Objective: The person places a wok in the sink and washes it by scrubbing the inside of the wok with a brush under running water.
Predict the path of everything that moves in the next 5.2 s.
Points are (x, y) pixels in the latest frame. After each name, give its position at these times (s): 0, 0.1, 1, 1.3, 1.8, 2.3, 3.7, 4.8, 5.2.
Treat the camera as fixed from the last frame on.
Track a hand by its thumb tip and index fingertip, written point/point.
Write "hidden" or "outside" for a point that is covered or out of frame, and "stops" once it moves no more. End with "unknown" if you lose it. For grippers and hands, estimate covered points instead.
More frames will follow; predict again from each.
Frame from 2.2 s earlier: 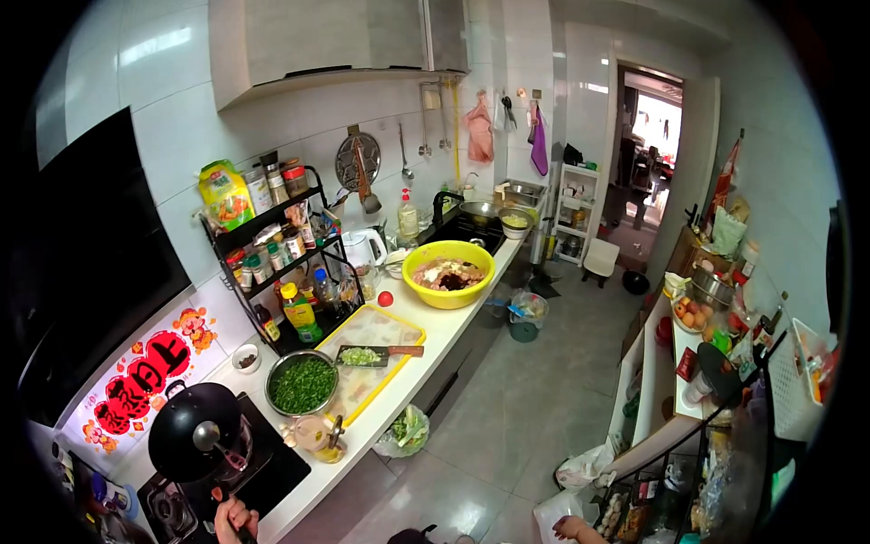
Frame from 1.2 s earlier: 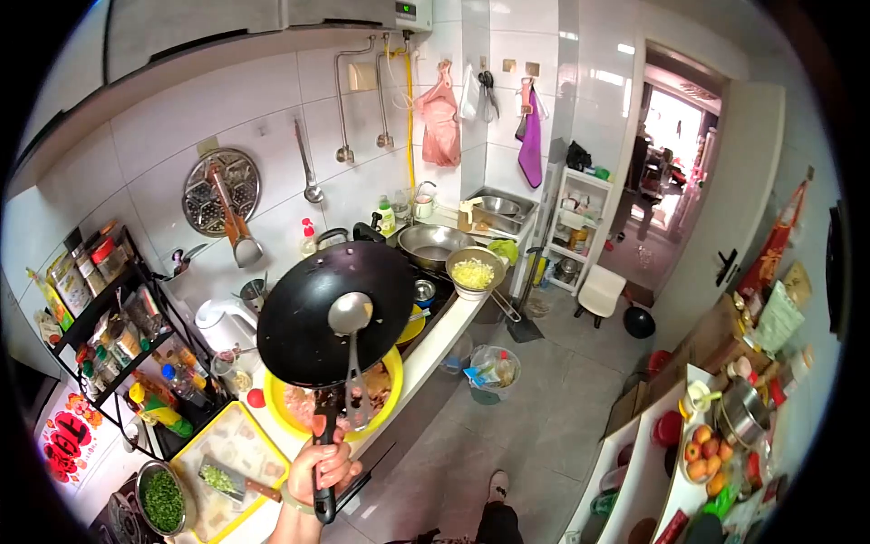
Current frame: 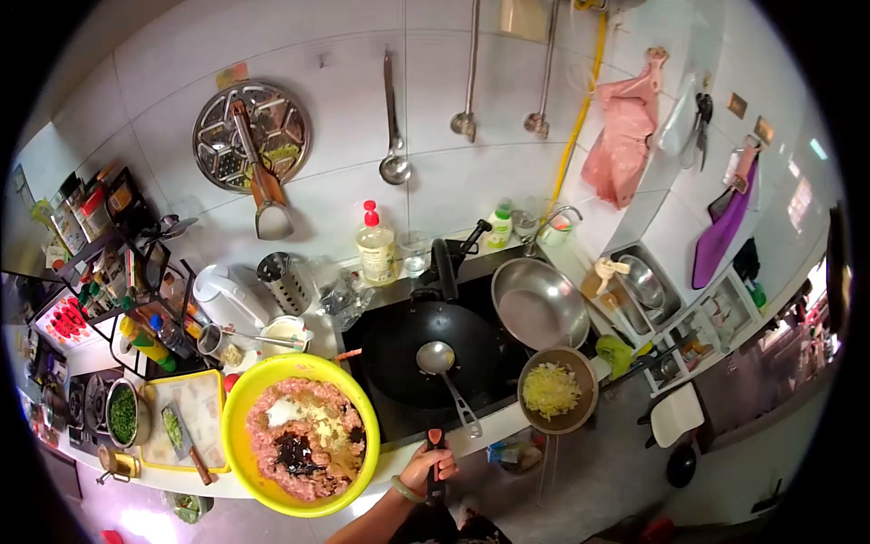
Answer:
mesh strainer: (557, 390) (557, 390) (543, 393) (553, 388) (645, 417) (518, 442) (525, 439) (564, 471) (622, 358)
chopped yellow-green vegetable scraps: (551, 389) (551, 389) (539, 392) (547, 389) (646, 415) (520, 443) hidden (530, 443) (530, 443)
left hand: (437, 433)/(434, 429) (438, 429)/(435, 425) (419, 436)/(413, 431) (409, 471)/(408, 466) (376, 512)/(376, 509) outside outside (336, 526)/(333, 525) (346, 514)/(344, 514)
right hand: (545, 520)/(539, 524) (548, 520)/(542, 523) (535, 442)/(514, 444) (539, 435)/(525, 440) (614, 469)/(602, 471) (515, 457)/(513, 461) (518, 465)/(520, 467) (540, 504)/(533, 508) (609, 403)/(590, 414)

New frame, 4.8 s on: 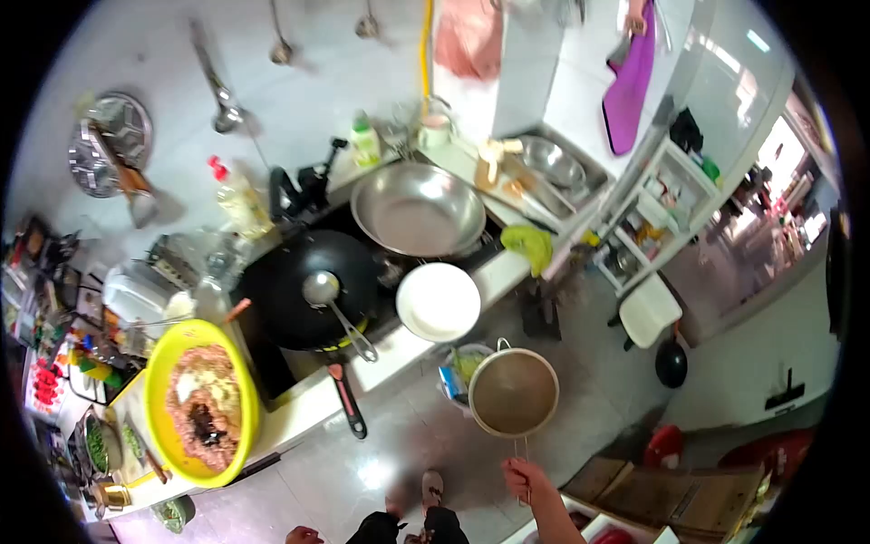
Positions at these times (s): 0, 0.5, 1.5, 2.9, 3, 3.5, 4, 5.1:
mesh strainer: (514, 393) (532, 226) (541, 137) (556, 137) stops
white bowl: (438, 302) (438, 302) (438, 302) (438, 302) (453, 293) (494, 277) (534, 183) (504, 160)
left hand: (303, 502)/(302, 501) (304, 486)/(304, 486) (330, 474)/(330, 476) (352, 509)/(352, 509) (347, 506)/(347, 507) (333, 501)/(334, 500) (337, 510)/(338, 510) (261, 275)/(268, 297)
right hand: (501, 439)/(494, 445) (537, 293)/(517, 313) (571, 197)/(569, 221) (486, 284)/(484, 301) (465, 294)/(464, 311) (509, 285)/(503, 296) (530, 196)/(529, 200) (332, 141)/(338, 150)

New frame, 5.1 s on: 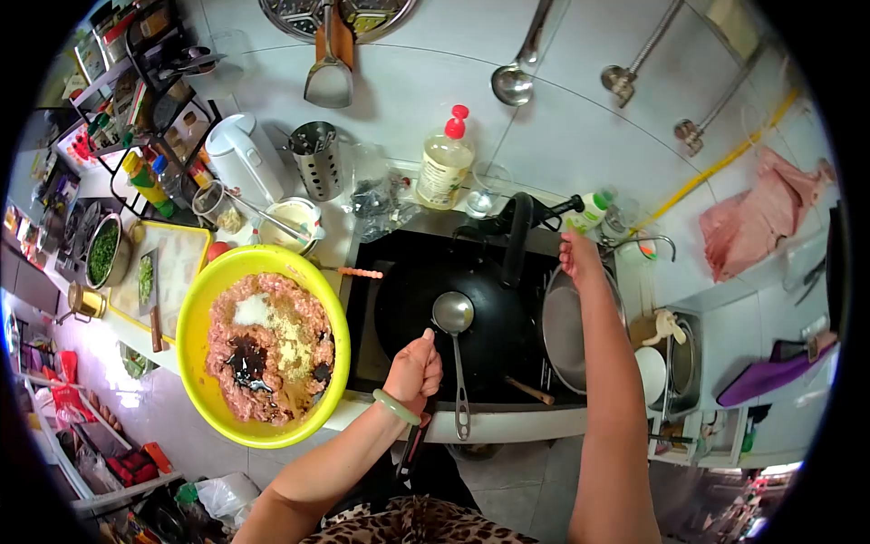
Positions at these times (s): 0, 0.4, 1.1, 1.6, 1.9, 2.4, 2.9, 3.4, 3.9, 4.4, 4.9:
wooden-handled pot brush: (518, 385) (518, 385) (518, 385) hidden hidden hidden (511, 381) (523, 395) (459, 326) stops
left hand: (418, 311)/(411, 341) (444, 267)/(446, 286) (461, 256)/(468, 269) (452, 283)/(473, 286) (449, 283)/(458, 286) (449, 336)/(446, 320) (460, 391)/(450, 360) (444, 377)/(435, 362) (421, 362)/(429, 375) (418, 364)/(421, 378) (413, 363)/(414, 379)
right hand: (556, 207)/(551, 217) (540, 183)/(538, 200) (540, 199)/(529, 207) (452, 282)/(450, 300) (457, 298)/(449, 292) (500, 349)/(497, 336) (514, 372)/(514, 367) (529, 396)/(526, 390) (462, 325)/(459, 321) (465, 335)/(465, 327) (470, 328)/(470, 328)

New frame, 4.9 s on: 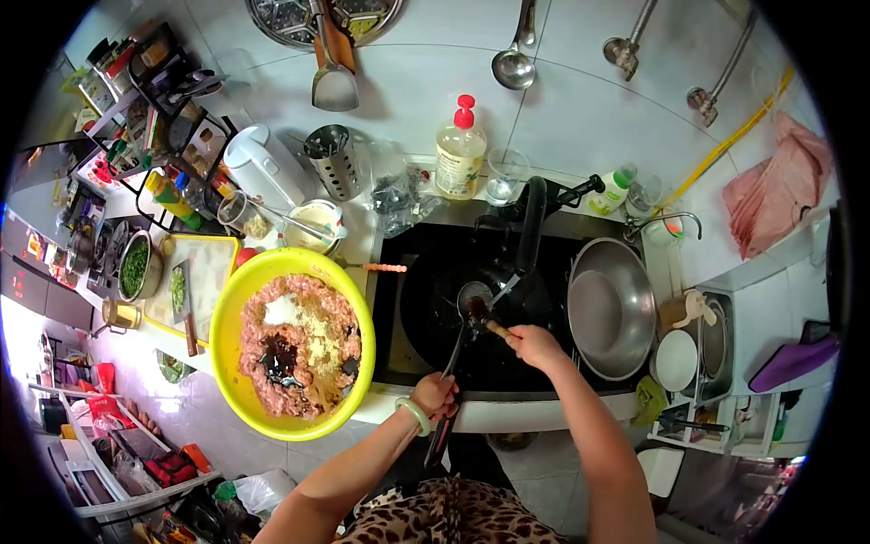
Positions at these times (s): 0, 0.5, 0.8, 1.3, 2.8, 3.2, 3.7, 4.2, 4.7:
steel ladle with slotted handle: (472, 306) (472, 304) (479, 311) (484, 307) (475, 318) (467, 296) (548, 388) (548, 372) (548, 371)
wooden-handled pot brush: (485, 320) (478, 317) (475, 325) (470, 311) (490, 319) (525, 329) (560, 355) (556, 351) (518, 284)
left hand: (440, 353)/(442, 368) (438, 351)/(440, 365) (443, 355)/(445, 369) (449, 355)/(450, 370) (439, 358)/(441, 370) (412, 365)/(405, 370) (465, 426)/(462, 443) (546, 369)/(549, 379) (418, 405)/(413, 401)
right hand: (497, 316)/(498, 316) (490, 314)/(492, 309) (485, 324)/(489, 317) (479, 313)/(485, 311) (514, 315)/(512, 304) (531, 354)/(530, 337) (566, 389)/(562, 367) (563, 385)/(560, 364) (543, 278)/(539, 270)

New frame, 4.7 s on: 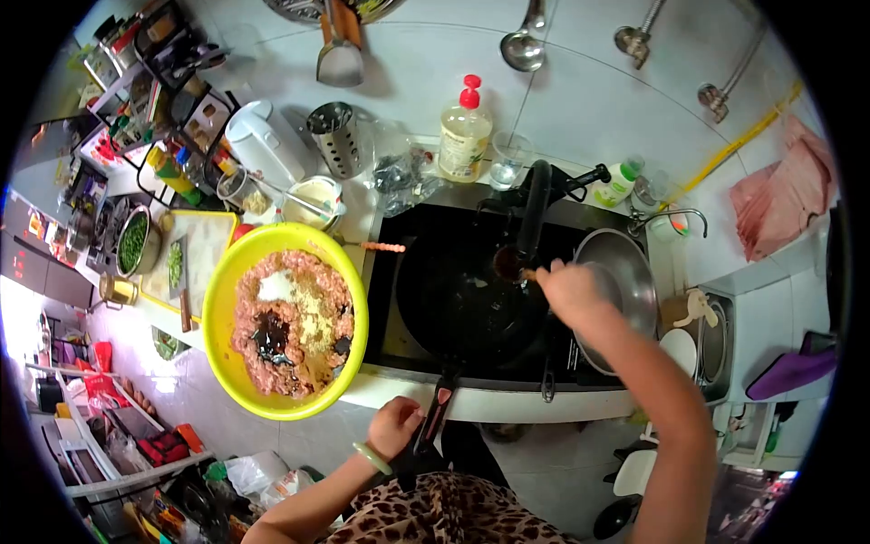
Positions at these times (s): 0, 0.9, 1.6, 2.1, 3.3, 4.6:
wooden-handled pot brush: (518, 269) (480, 344) (532, 319) (518, 285) (436, 272) (504, 270)
left hand: (409, 390)/(405, 386) (429, 394)/(433, 400) (427, 395)/(432, 404) stops
right hand: (544, 266)/(540, 257) (514, 323)/(492, 318) (562, 310)/(550, 299) (539, 278)/(533, 271) (451, 288)/(450, 266) (484, 288)/(492, 277)

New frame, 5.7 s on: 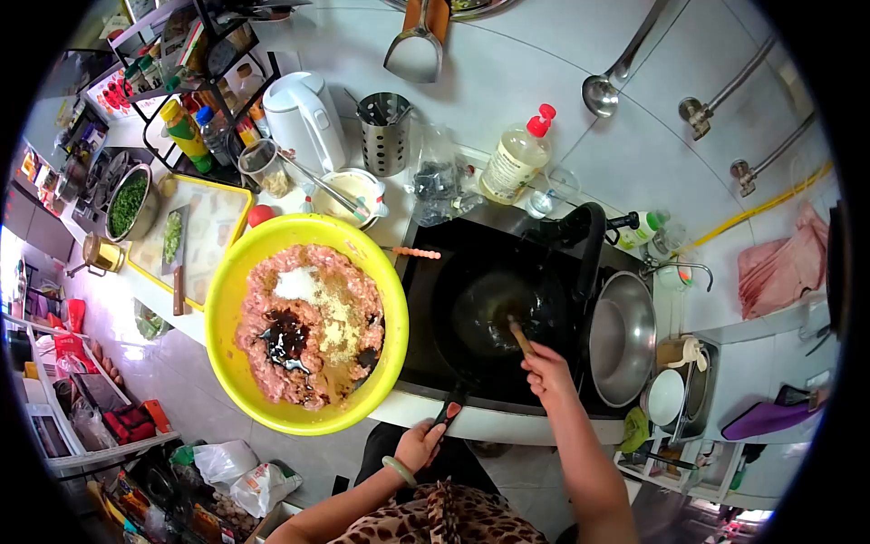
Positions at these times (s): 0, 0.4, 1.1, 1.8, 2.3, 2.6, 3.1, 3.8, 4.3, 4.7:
wooden-handled pot brush: (511, 320) (556, 311) (550, 318) (490, 354) (492, 322) (488, 350) (488, 310) (502, 317) (503, 354) (507, 347)
right hand: (515, 336)/(515, 322) (562, 313)/(560, 309) (570, 322)/(557, 303) (509, 363)/(495, 341) (505, 328)/(497, 311) (507, 350)/(493, 332) (504, 322)/(492, 308) (512, 319)/(504, 308) (521, 357)/(515, 356) (522, 343)/(506, 331)

